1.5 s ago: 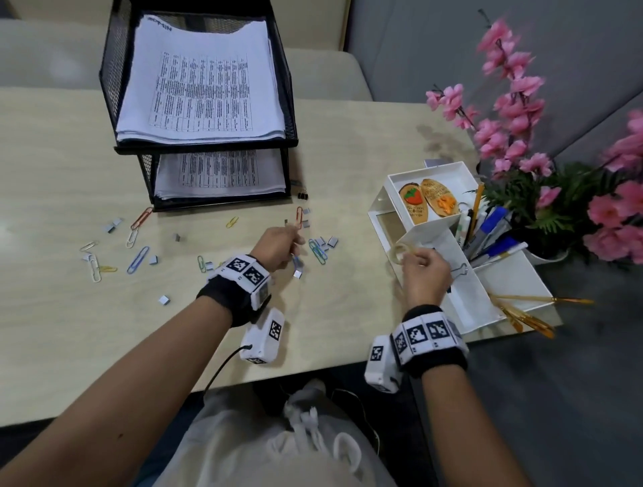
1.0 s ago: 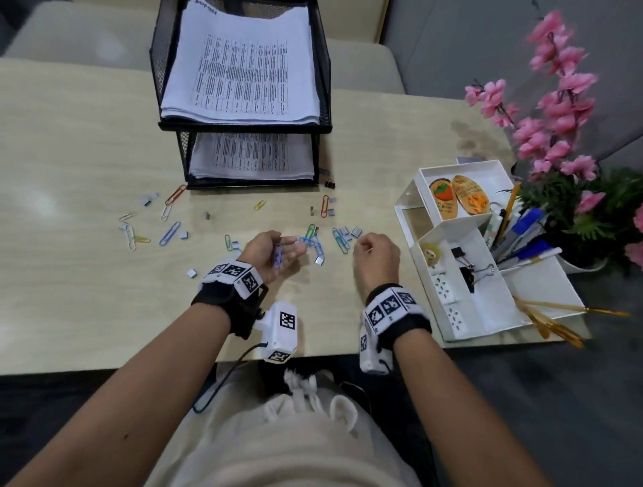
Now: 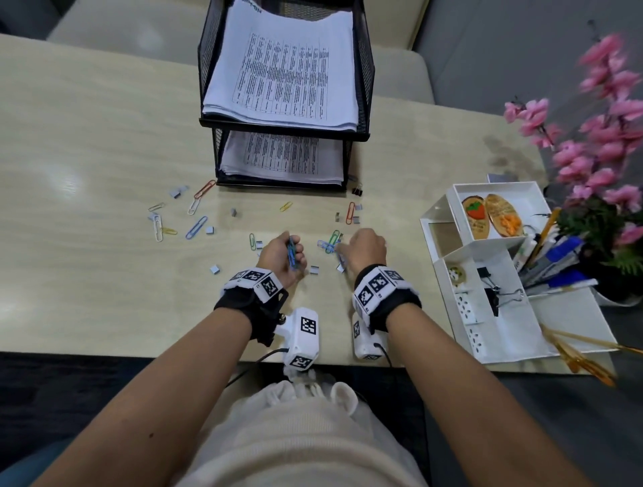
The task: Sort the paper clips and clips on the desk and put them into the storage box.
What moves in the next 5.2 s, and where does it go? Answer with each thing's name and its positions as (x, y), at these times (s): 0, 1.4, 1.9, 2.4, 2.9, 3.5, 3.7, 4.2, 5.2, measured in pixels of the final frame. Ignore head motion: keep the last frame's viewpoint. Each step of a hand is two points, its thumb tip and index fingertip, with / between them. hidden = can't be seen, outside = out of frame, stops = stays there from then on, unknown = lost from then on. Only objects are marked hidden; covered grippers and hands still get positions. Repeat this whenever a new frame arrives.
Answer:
bunch of blue paper clips: (291, 254) (277, 245) (256, 246) (285, 251) (282, 244) (262, 244) (259, 247) (264, 245) (185, 227)
red paper clip: (350, 213) hidden (356, 213) (325, 226) (318, 230) hidden hidden hidden hidden
left hand: (287, 233)/(297, 240) (279, 222)/(285, 231) (262, 226)/(265, 223) (287, 232)/(293, 226) (287, 223)/(289, 227) (257, 219)/(264, 227) (257, 226)/(265, 231) (263, 223)/(276, 227) (196, 211)/(194, 221)
right hand: (344, 244)/(348, 254) (354, 197)/(350, 204) (364, 220)/(366, 212) (334, 223)/(327, 228) (327, 231)/(324, 231) (356, 171)/(352, 172) (369, 183)/(370, 185) (341, 235)/(334, 235) (298, 216)/(293, 215)

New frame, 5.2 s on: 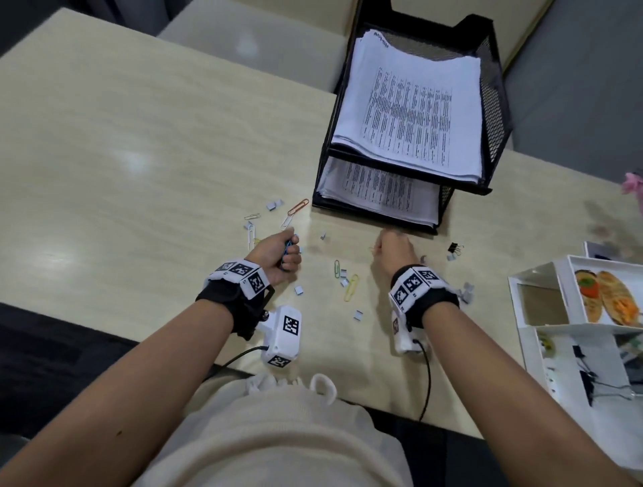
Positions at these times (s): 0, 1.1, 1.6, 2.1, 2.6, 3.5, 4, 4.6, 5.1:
bunch of blue paper clips: (286, 247) (523, 370) (539, 393) (555, 416) (571, 440) stops
large blue paper clip: (286, 244) (286, 244) (286, 244) (286, 244) (286, 244) (263, 239) (201, 243) (238, 247) (200, 242)
small yellow paper clip: (260, 243) (260, 243) (260, 243) (260, 243) (260, 243) (260, 243) (260, 243) (246, 215) hidden
left hand: (292, 229)/(293, 241) (519, 339)/(531, 347) (603, 395)/(625, 416) (485, 321)/(500, 330) (224, 245)/(230, 243) (216, 229)/(227, 232) (210, 228)/(209, 226) (229, 222)/(246, 231) (200, 230)/(200, 232)
right hand: (385, 251)/(378, 248) (572, 395)/(563, 381) (611, 446)/(598, 424) (531, 366)/(516, 359) (337, 264)/(341, 262) (270, 239)/(269, 241) (290, 213)/(291, 215) (251, 224)/(247, 219) (267, 235)/(264, 239)

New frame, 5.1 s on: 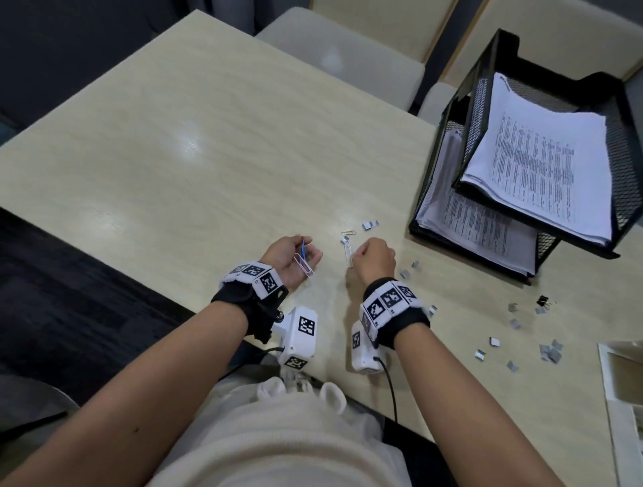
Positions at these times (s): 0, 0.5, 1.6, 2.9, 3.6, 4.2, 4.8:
large blue paper clip: (302, 250) (304, 250) (495, 355) hidden hidden hidden hidden
white paper clip: (348, 252) (303, 264) (490, 358) hidden hidden hidden hidden
bunch of silver staple pieces: (551, 351) (551, 351) (551, 351) (551, 351) (546, 356) (553, 354) (503, 343)
left hand: (302, 238)/(309, 242) (308, 239)/(315, 236) (491, 333)/(504, 340) (519, 337)/(544, 352) (525, 336)/(548, 353) (503, 331)/(525, 342) (458, 312)/(472, 320)
right hand: (365, 255)/(358, 257) (352, 252)/(349, 252) (563, 388)/(556, 389) (585, 376)/(567, 352) (572, 363)/(561, 352) (553, 362)/(538, 355) (522, 324)/(510, 307)

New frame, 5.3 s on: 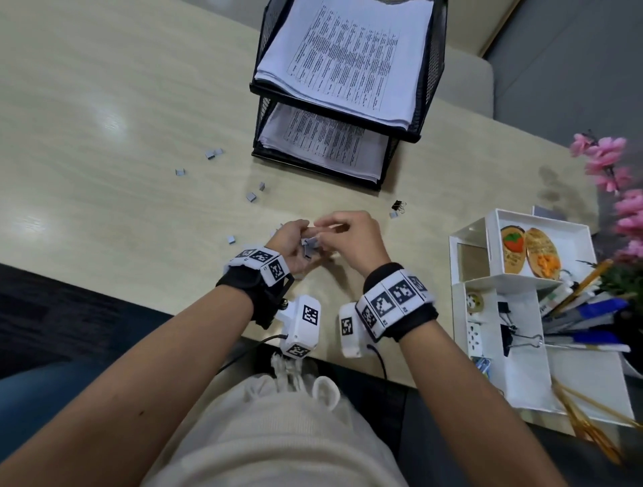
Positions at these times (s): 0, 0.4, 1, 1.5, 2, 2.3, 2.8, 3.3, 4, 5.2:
bunch of silver staple pieces: (309, 245) (280, 246) (288, 259) (266, 259) (439, 300) (453, 316) (475, 342) stops
left hand: (308, 225)/(330, 232) (286, 237)/(290, 234) (294, 239)/(294, 249) (268, 244)/(268, 250) (447, 283)/(449, 289) (510, 311)/(510, 327) (463, 279)/(477, 297) (364, 250)/(375, 253) (400, 293)/(412, 301) (363, 264)/(375, 266)
right hand: (324, 236)/(318, 228) (338, 262)/(324, 261) (371, 258)/(363, 249) (314, 280)/(302, 279) (477, 325)/(475, 316) (505, 345)/(501, 334) (514, 325)/(503, 309) (439, 312)/(428, 303) (478, 346)/(467, 334) (424, 254)/(418, 243)

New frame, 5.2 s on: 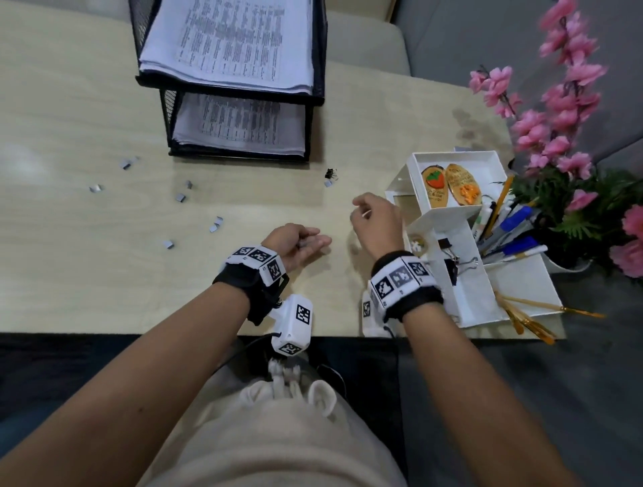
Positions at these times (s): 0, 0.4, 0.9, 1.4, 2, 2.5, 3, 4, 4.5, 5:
small black binder clip: (330, 174) (330, 174) (330, 174) (330, 174) (330, 174) (330, 174) (330, 174) (330, 174) (330, 174) (340, 203)
silver staple piece: (127, 165) (127, 165) (127, 165) (127, 165) (127, 165) (127, 165) (114, 189) (90, 238) (127, 234) (249, 220)
left hand: (308, 235)/(318, 233) (231, 222)/(241, 209) (199, 210)/(203, 217) (126, 215)/(118, 222) (117, 206)/(132, 208) (99, 205)/(84, 211) (59, 212)/(59, 213) (68, 217)/(61, 221) (103, 214)/(116, 214) (249, 202)/(242, 207)
right hand: (359, 210)/(353, 202) (330, 183)/(329, 189) (221, 200)/(217, 197) (210, 195)/(193, 187) (136, 204)/(127, 195) (172, 199)/(169, 202) (130, 164)/(126, 170) (102, 184)/(96, 182) (139, 199)/(127, 203) (330, 165)/(326, 144)

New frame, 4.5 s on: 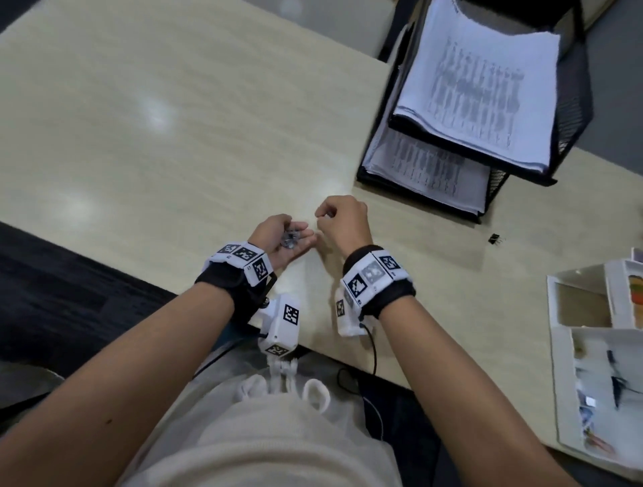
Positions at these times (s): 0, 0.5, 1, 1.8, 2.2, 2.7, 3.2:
white desk organizer box: (601, 356) (601, 356) (601, 356) (601, 356) (607, 348) (553, 278) (570, 197)
small black binder clip: (493, 239) (496, 273) (499, 307) (579, 378) (628, 423) stops
silver staple piece: (290, 238) (404, 261) (456, 295) hidden hidden hidden hidden
left hand: (289, 220)/(305, 226) (421, 250)/(424, 258) (473, 286)/(486, 300) (625, 388)/(632, 405) outside (564, 268)/(551, 249) (569, 203)/(577, 175)
right hand: (329, 219)/(316, 218) (512, 238)/(511, 214) (509, 312)/(499, 307) outside/(642, 431) outside (583, 378)/(580, 366) (626, 261)/(622, 263)

